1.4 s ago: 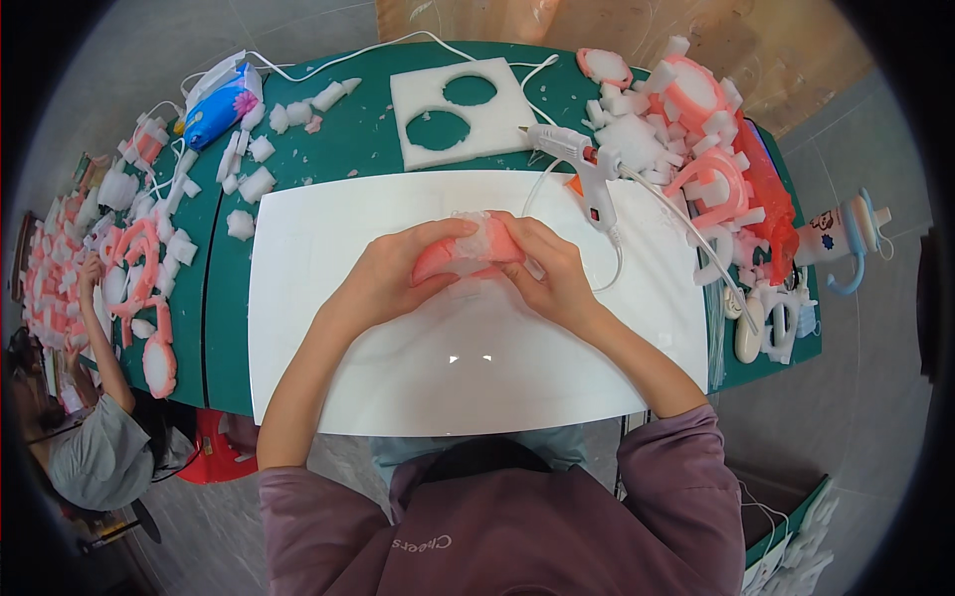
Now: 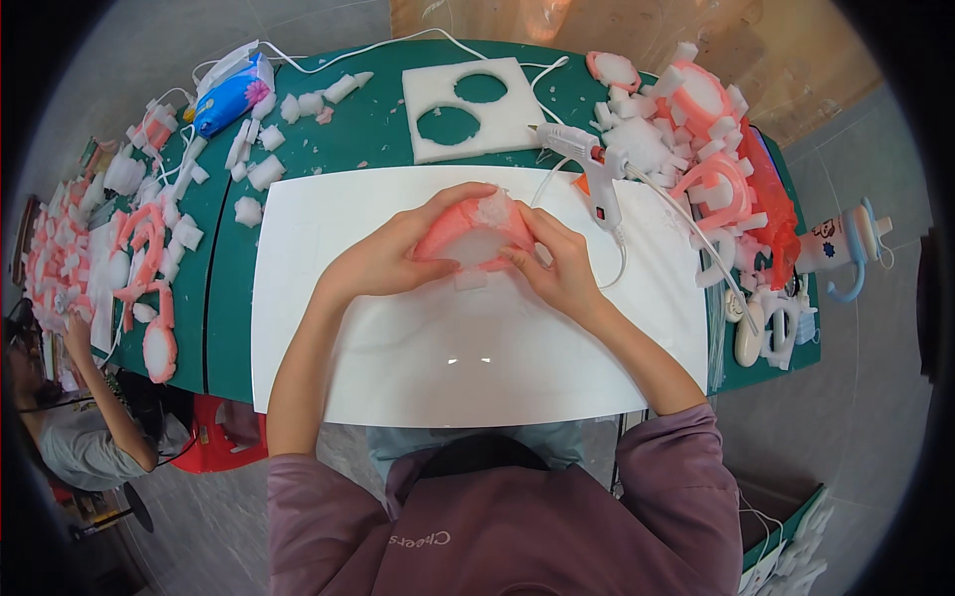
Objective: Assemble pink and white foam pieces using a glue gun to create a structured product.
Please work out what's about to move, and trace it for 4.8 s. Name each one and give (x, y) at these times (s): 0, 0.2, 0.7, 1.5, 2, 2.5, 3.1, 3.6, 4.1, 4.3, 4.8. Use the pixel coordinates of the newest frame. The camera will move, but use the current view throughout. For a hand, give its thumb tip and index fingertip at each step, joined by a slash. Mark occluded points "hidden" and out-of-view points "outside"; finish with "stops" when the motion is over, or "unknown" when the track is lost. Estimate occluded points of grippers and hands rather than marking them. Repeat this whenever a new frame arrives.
left hand: (450, 268)/(489, 190) (453, 270)/(475, 195) (448, 269)/(483, 204) (451, 271)/(489, 208) (464, 269)/(477, 220) unknown
right hand: (504, 254)/(511, 206) (505, 256)/(511, 209) (507, 257)/(512, 209) (506, 258)/(509, 209) (509, 266)/(511, 200) stops

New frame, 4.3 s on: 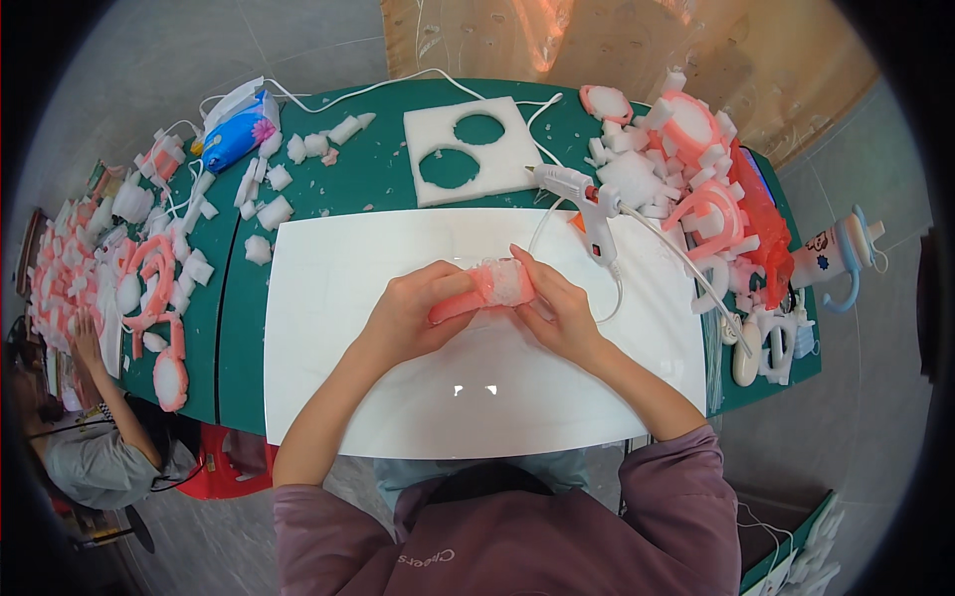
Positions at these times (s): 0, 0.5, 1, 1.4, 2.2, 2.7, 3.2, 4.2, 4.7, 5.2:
left hand: (469, 313)/(475, 284) (466, 309)/(466, 282) (469, 306)/(468, 279) (469, 302)/(463, 272) (461, 309)/(472, 286) (460, 308)/(472, 286) (471, 310)/(466, 267) (468, 312)/(465, 269) (477, 310)/(475, 265) (482, 316)/(485, 274)
right hand: (518, 305)/(514, 248) (516, 307)/(513, 245) (516, 306)/(515, 244) (514, 304)/(515, 242) (514, 304)/(513, 243) (516, 303)/(514, 243) (517, 306)/(511, 249) (517, 305)/(512, 263) stops

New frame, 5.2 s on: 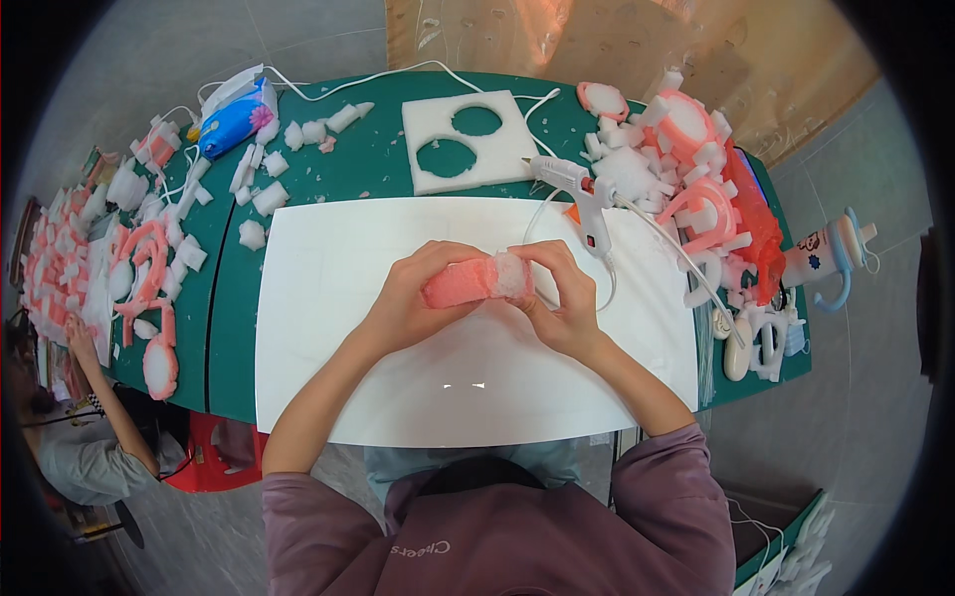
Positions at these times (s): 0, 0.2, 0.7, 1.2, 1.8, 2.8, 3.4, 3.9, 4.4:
white hot glue gun: (582, 189) (582, 189) (582, 189) (582, 189) (582, 189) (582, 189) (582, 189) (583, 189) (602, 172)
left hand: (478, 302)/(481, 260) (479, 305)/(482, 261) (482, 312)/(481, 265) (479, 304)/(480, 263) (478, 305)/(474, 266) (474, 306)/(475, 258) (467, 288)/(473, 250) (457, 281)/(467, 247) (461, 279)/(463, 239)
right hand: (504, 295)/(514, 253) (504, 295)/(514, 253) (503, 295)/(514, 251) (503, 296)/(512, 251) (505, 306)/(513, 264) (507, 305)/(510, 258) (511, 290)/(511, 244) (588, 218)/(602, 223) (585, 216)/(593, 206)

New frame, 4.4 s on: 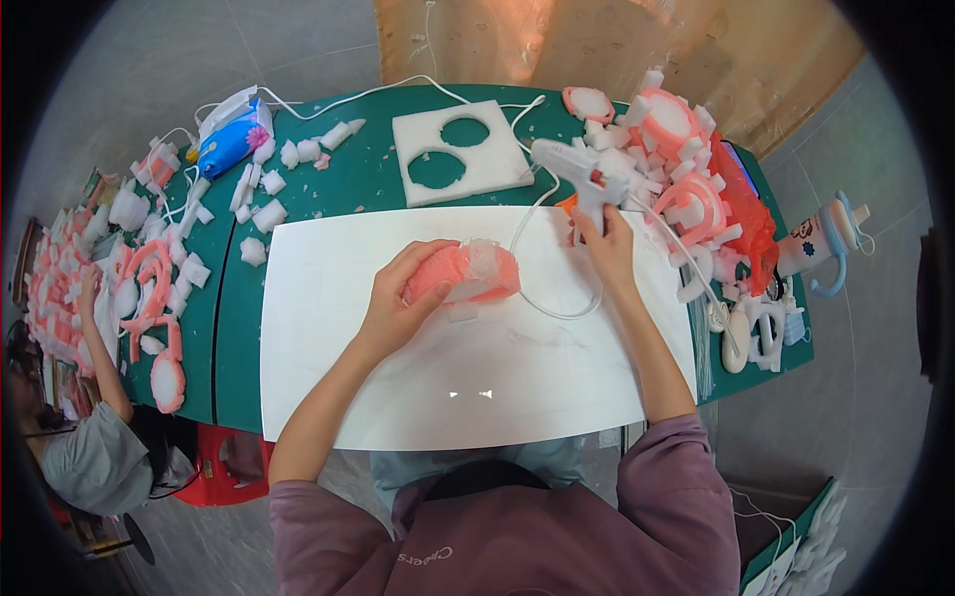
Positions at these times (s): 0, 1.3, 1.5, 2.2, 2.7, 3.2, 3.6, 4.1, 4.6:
white hot glue gun: (585, 174) (592, 251) (587, 250) (590, 253) (592, 256) (596, 258) (608, 255) (570, 190) (560, 186)
right hand: (570, 218)/(578, 208) (588, 288)/(581, 275) (585, 287)/(583, 275) (584, 288)/(592, 282) (586, 291)/(592, 282) (592, 295)/(580, 278) (610, 289)/(596, 270) (573, 219)/(571, 210) (570, 226)/(586, 207)

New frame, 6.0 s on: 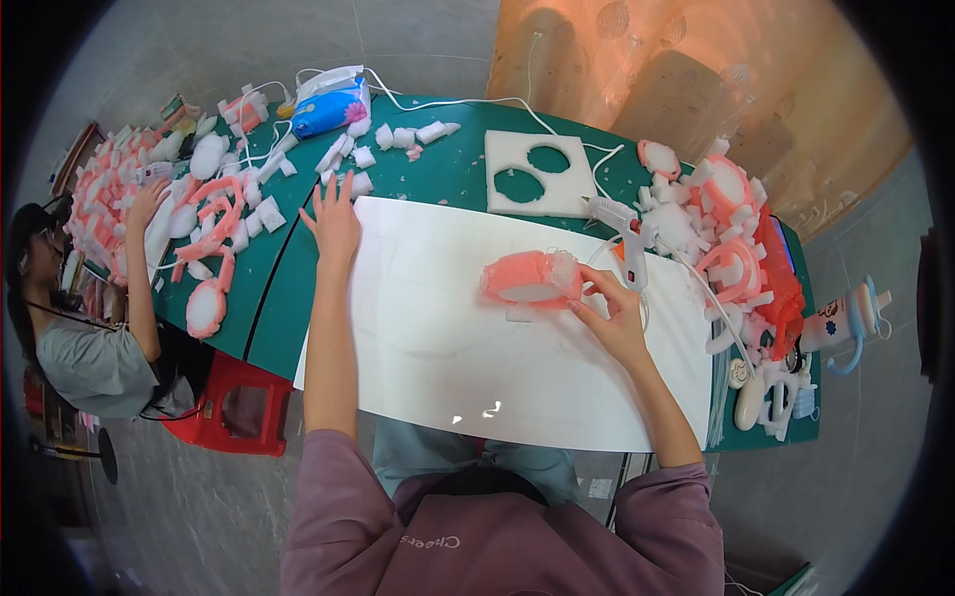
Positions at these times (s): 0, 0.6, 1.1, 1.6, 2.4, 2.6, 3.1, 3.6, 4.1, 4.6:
pink and white foam assembly: (531, 280) (532, 279) (529, 280) (538, 280) (550, 280) (550, 281) (561, 283) (541, 281) stops
white foam block: (357, 185) (318, 167) (458, 187) (549, 268) (562, 264) (563, 263) (559, 268) (558, 272) (581, 264) (576, 265)
left hand: (350, 205)/(349, 179) (306, 179)/(305, 168) (441, 208)/(439, 171) (525, 289)/(538, 247) (538, 286)/(549, 244) (541, 287)/(547, 242) (541, 296)/(552, 244) (542, 305)/(561, 245) (538, 293)/(540, 261) (532, 297)/(536, 268)
right hand: (570, 308)/(574, 267) (569, 306)/(574, 266) (565, 307)/(572, 266) (563, 307)/(568, 268) (563, 305)/(566, 267) (561, 305)/(566, 266) (570, 295)/(582, 253) (569, 303)/(565, 275) (584, 292)/(593, 262) (592, 290)/(579, 262)

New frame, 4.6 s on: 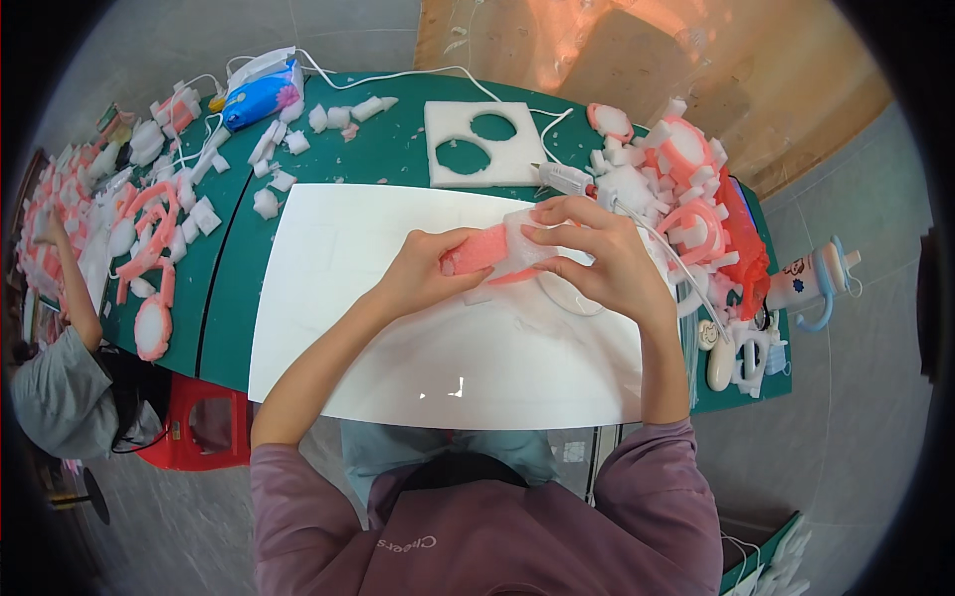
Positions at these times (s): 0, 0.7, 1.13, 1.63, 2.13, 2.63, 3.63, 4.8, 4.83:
pink and white foam assembly: (494, 253) (477, 255) (475, 255) (476, 255) (477, 263) (481, 266) (483, 263) (493, 246) (493, 244)
white foam block: (528, 238) (500, 235) (505, 240) (505, 242) (507, 252) (509, 256) (512, 253) (516, 232) (515, 230)
left hand: (482, 275)/(484, 243) (468, 271)/(460, 248) (469, 279)/(461, 254) (472, 284)/(466, 254) (473, 291)/(473, 257) (474, 296)/(477, 262) (476, 294)/(476, 260) (485, 264)/(479, 236) (485, 262)/(479, 235)
right hand: (547, 263)/(531, 234) (519, 256)/(503, 223) (526, 265)/(513, 239) (529, 280)/(516, 250) (516, 292)/(513, 255) (523, 289)/(523, 254) (534, 281)/(529, 254) (532, 256)/(522, 226) (530, 253)/(521, 223)

